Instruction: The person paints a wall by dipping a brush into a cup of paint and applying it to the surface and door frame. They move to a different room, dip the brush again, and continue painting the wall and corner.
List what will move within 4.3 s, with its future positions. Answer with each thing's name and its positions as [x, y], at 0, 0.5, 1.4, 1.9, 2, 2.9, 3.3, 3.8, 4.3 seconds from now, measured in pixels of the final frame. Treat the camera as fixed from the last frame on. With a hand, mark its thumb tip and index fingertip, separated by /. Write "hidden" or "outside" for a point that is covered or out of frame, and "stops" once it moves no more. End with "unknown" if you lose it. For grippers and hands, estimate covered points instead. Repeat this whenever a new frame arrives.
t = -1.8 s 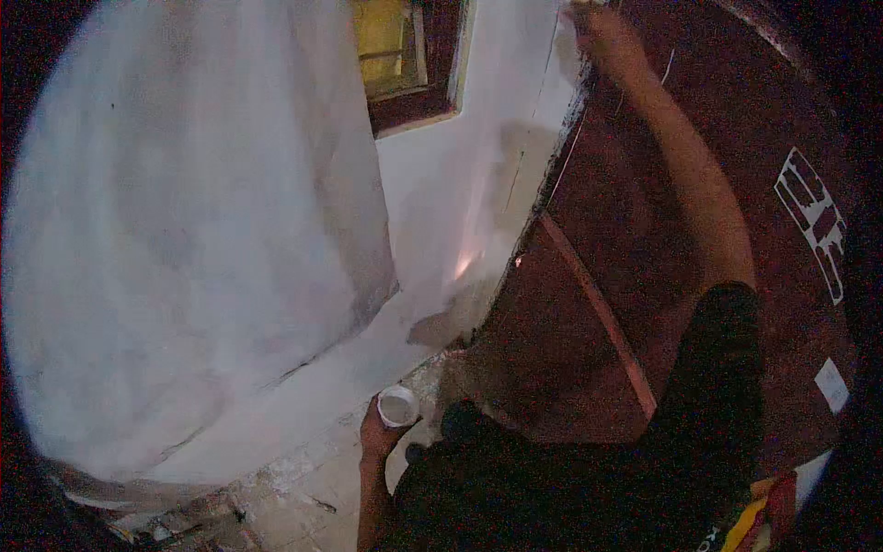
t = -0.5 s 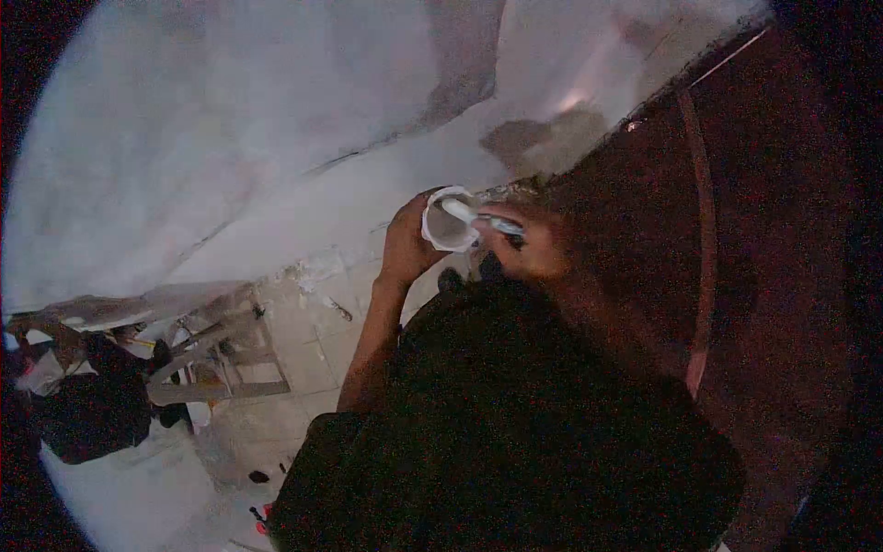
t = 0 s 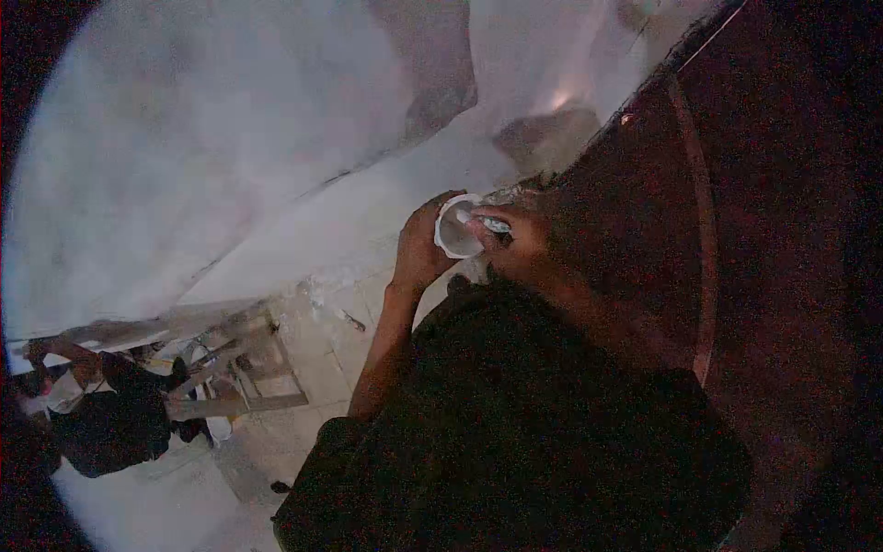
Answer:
plastic paint cup: [459, 228] [466, 209] [476, 139] [473, 171] [473, 172] [468, 172] [482, 174] [464, 171] [466, 167]
paintbrush: [481, 221] [518, 212] [698, 44] hidden hidden outside hidden hidden hidden
left hand: [476, 242]/[459, 193] [471, 235]/[459, 173] [481, 163]/[473, 117] [475, 199]/[479, 146] [473, 199]/[479, 147] [472, 200]/[480, 148] [478, 197]/[483, 139] [467, 199]/[470, 148] [468, 192]/[474, 143]
right hand: [472, 225]/[479, 210] [532, 209]/[534, 199] [745, 74]/[728, 67] unknown

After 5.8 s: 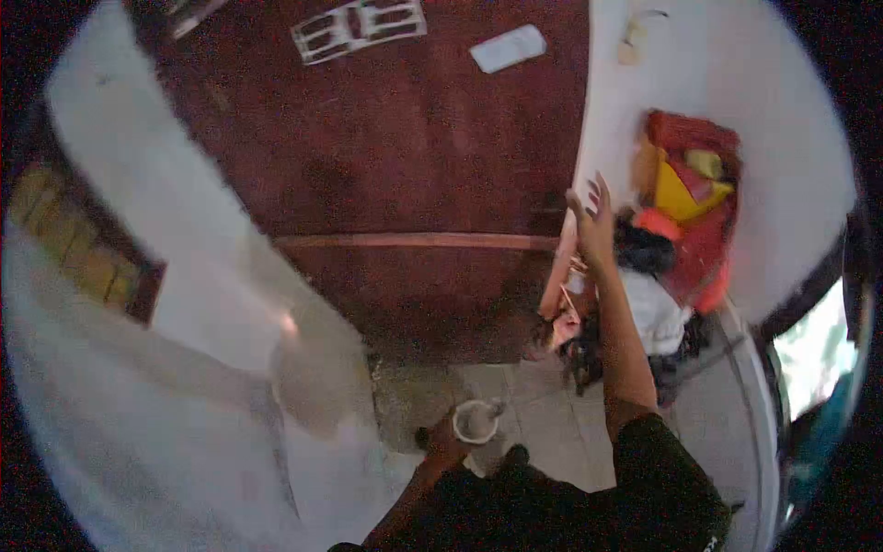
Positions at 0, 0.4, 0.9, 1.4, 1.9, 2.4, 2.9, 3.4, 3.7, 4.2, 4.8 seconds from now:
plastic paint cup: [475, 422] [477, 452] [488, 501] [474, 461] [461, 420] [448, 380] [528, 309] [491, 285] [477, 279] [487, 278] [485, 286]
paintbrush: [493, 413] [494, 441] [510, 489] [494, 448] [477, 408] [462, 369] [548, 303] [510, 280] [495, 275] [508, 276] [505, 285]
brown wooden door: [414, 172] [403, 163] [415, 166] [233, 235] [234, 254] stops
left hand: [480, 426]/[461, 399] [488, 465]/[464, 433] [503, 511]/[476, 479] [526, 470]/[489, 441] [445, 503]/[408, 485] [472, 388]/[440, 362] [535, 323]/[520, 293] [491, 297]/[486, 269] [478, 290]/[475, 263] [483, 290]/[485, 257] [481, 298]/[483, 263]
right hand: [571, 190]/[594, 173] [552, 204]/[563, 194] [547, 289]/[573, 266] [285, 432]/[298, 398] [387, 531]/[393, 516] [518, 464]/[523, 459] [512, 408]/[523, 417] [491, 375]/[503, 386] [487, 374]/[497, 381] [485, 371]/[491, 379] [510, 350]/[515, 346]

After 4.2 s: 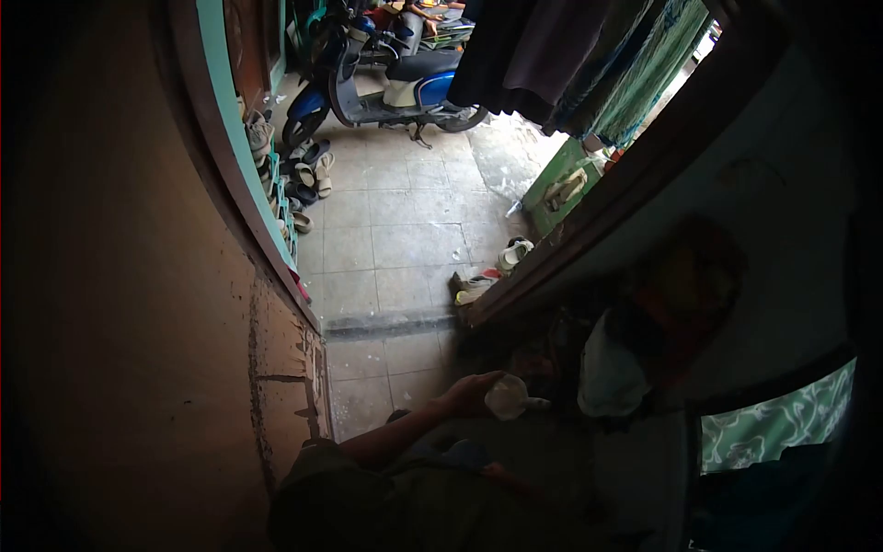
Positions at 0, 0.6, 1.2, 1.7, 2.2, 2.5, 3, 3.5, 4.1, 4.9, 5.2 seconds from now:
paintbrush: [531, 403] [526, 411] [531, 417] [533, 419] [530, 416] [537, 420] [546, 427] [548, 429] [547, 425] [553, 417] [552, 416]
left hand: [501, 411]/[504, 368] [497, 419]/[502, 376] [508, 425]/[521, 383] [498, 427]/[514, 386] [501, 428]/[518, 393] [496, 426]/[513, 382] [492, 423]/[509, 382] [493, 423]/[507, 380] [488, 412]/[501, 371] [497, 405]/[506, 367] [502, 410]/[513, 371]
right hand: [474, 467]/[475, 469] [496, 443]/[497, 435] [530, 415]/[528, 411] [534, 417]/[533, 414] [549, 420]/[546, 413] [560, 419]/[556, 418] [566, 426]/[570, 427] [577, 430]/[574, 433] [578, 426]/[575, 430] [586, 420]/[582, 424] [583, 420]/[575, 427]

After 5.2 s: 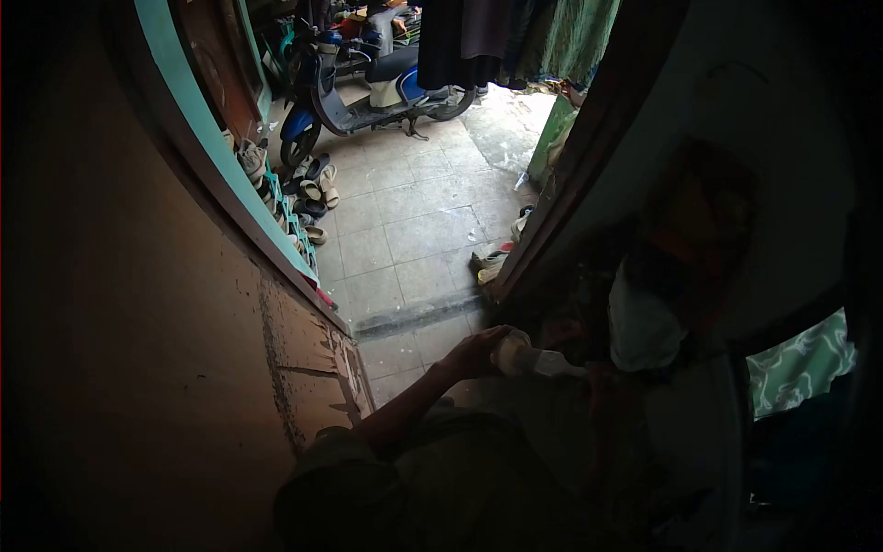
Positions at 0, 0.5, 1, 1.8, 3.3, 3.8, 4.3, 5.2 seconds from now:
plastic paint cup: [512, 352] [505, 348] [506, 344] [531, 337] [583, 315] [552, 291] [540, 280] [536, 286]
paintbrush: [559, 366] [559, 364] [558, 362] [578, 346] [735, 83] [659, 175] [740, 60] [708, 89]
left hand: [513, 370]/[517, 329] [504, 366]/[507, 324] [506, 363]/[510, 322] [534, 358]/[541, 313] [597, 329]/[579, 298] [565, 307]/[548, 273] [549, 297]/[540, 260] [547, 305]/[538, 268]
right hand: [592, 365]/[587, 375] [597, 363]/[589, 375] [593, 362]/[589, 368] [620, 350]/[609, 350] [734, 98]/[736, 88] [663, 188]/[660, 174] [752, 81]/[755, 73] [726, 112]/[724, 99]

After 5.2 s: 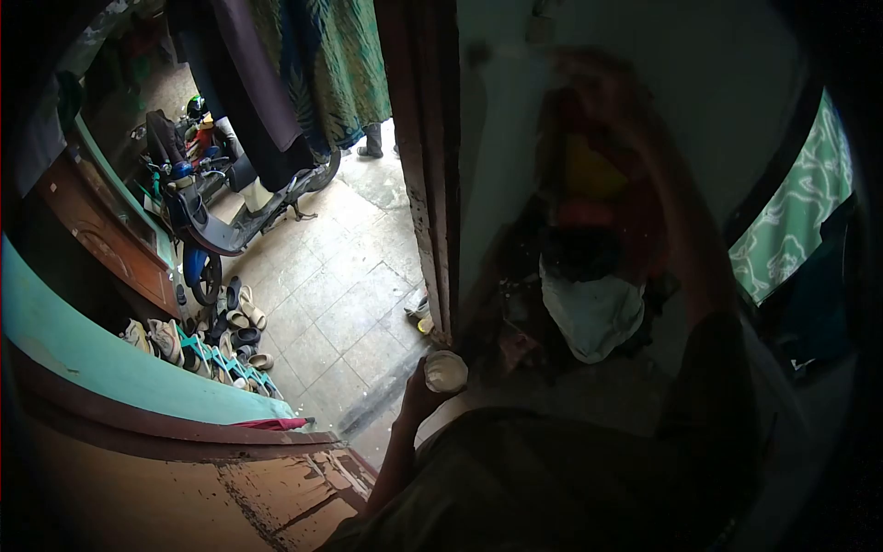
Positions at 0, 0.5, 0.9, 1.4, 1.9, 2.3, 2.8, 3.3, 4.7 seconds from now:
plastic paint cup: [444, 373] [435, 378] [433, 380] [439, 381] [453, 384] [443, 377] [428, 380] [436, 380] [454, 378]
paintbrush: [527, 54] [503, 216] [531, 154] [536, 138] [500, 250] [537, 76] [479, 144] [505, 208] [525, 109]
left hand: [463, 385]/[439, 353] [451, 388]/[424, 359] [450, 395]/[420, 362] [454, 393]/[426, 361] [466, 398]/[446, 367] [454, 390]/[426, 360] [444, 393]/[412, 365] [449, 391]/[423, 362] [471, 390]/[448, 359]
right hand: [565, 70]/[554, 53] [520, 232]/[514, 218] [538, 156]/[528, 139] [554, 140]/[547, 122] [511, 256]/[505, 245] [570, 89]/[556, 72] [513, 155]/[512, 133] [521, 212]/[520, 201] [549, 117]/[539, 105]

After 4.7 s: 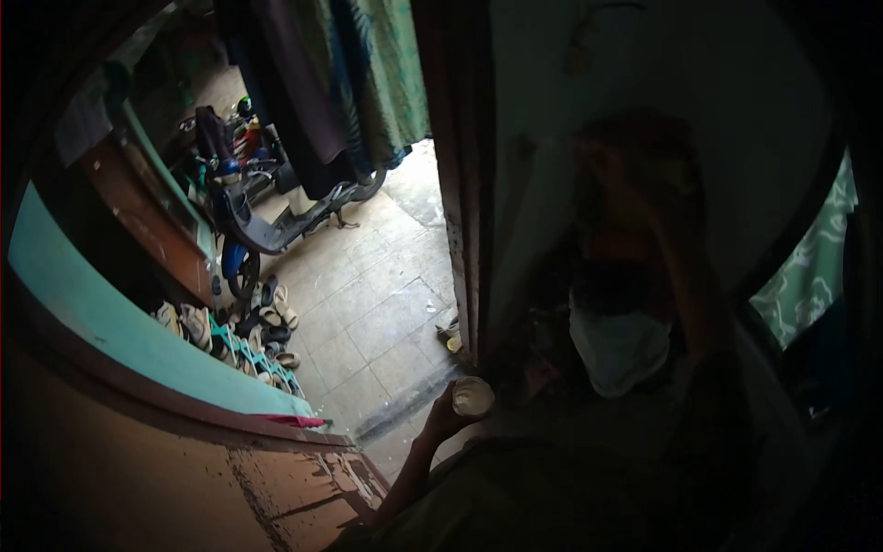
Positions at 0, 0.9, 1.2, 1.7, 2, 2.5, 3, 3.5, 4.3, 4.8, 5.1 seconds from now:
plastic paint cup: [472, 397] [470, 395] [462, 399] [451, 401] [451, 402] [452, 401] [485, 445] [412, 411] [373, 372] [369, 378] [366, 379]
paintbrush: [561, 144] [538, 253] [566, 80] [518, 269] [532, 250] [533, 321] [511, 448] [400, 402] [355, 366] [371, 375] [371, 375]
left hand: [487, 411]/[468, 379] [486, 409]/[468, 378] [477, 411]/[456, 379] [463, 413]/[440, 384] [462, 415]/[440, 383] [460, 413]/[441, 387] [476, 462]/[480, 420] [410, 427]/[411, 390] [374, 389]/[374, 357] [370, 393]/[372, 360] [367, 396]/[370, 364]
right hand: [584, 152]/[575, 140] [554, 256]/[539, 245] [609, 115]/[601, 96] [536, 280]/[532, 270] [545, 256]/[544, 247] [571, 329]/[572, 326] [546, 440]/[546, 438] [409, 386]/[419, 384] [354, 361]/[361, 357] [365, 371]/[371, 365] [365, 371]/[372, 365]

